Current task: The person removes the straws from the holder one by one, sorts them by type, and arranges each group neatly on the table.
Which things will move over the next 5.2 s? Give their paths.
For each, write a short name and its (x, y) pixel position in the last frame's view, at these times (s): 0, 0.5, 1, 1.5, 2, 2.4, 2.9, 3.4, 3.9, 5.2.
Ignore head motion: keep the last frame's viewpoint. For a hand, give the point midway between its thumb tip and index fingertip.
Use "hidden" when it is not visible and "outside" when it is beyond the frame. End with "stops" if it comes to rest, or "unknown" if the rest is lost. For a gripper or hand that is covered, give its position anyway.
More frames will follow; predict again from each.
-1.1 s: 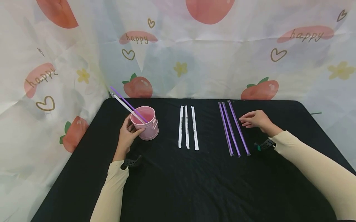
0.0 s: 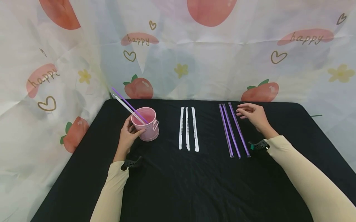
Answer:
white paper-wrapped straw: (132, 112) (132, 112) (132, 112) (132, 112) (132, 112) (132, 112) (132, 112) (132, 112) (130, 115) (132, 104)
right hand: (243, 108) (246, 104) (226, 101) (199, 99) (173, 103) (156, 108) (142, 114) (141, 112) (141, 118) (142, 111)

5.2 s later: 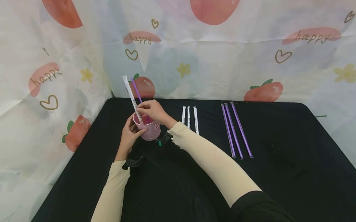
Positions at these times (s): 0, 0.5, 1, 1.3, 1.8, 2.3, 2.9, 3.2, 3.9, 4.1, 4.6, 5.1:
white paper-wrapped straw: (134, 103) (140, 96) (144, 89) (150, 83) (174, 91) (196, 109) (204, 122) (204, 127) stops
right hand: (143, 110) (148, 101) (152, 91) (158, 85) (180, 92) (201, 107) (210, 119) (210, 124) (209, 126) (209, 126) (210, 125) (211, 117)

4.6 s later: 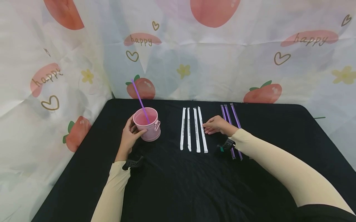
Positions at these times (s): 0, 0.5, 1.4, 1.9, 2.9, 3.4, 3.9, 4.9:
purple bendy straw: (141, 103) (141, 103) (141, 103) (141, 103) (141, 103) (142, 102) (143, 100) (144, 91)
right hand: (209, 126) (211, 118) (185, 105) (164, 97) (147, 99) (147, 104) (148, 103) (148, 93)

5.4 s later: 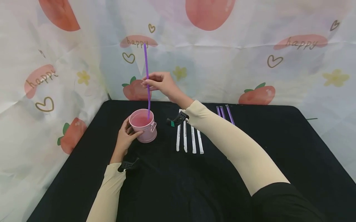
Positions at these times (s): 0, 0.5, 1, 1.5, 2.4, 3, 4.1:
purple bendy straw: (148, 81) (172, 83) (199, 101) (225, 114) (248, 125) (246, 130) (244, 130)
right hand: (151, 81) (176, 80) (201, 97) (227, 108) (249, 117) (248, 123) (247, 125)

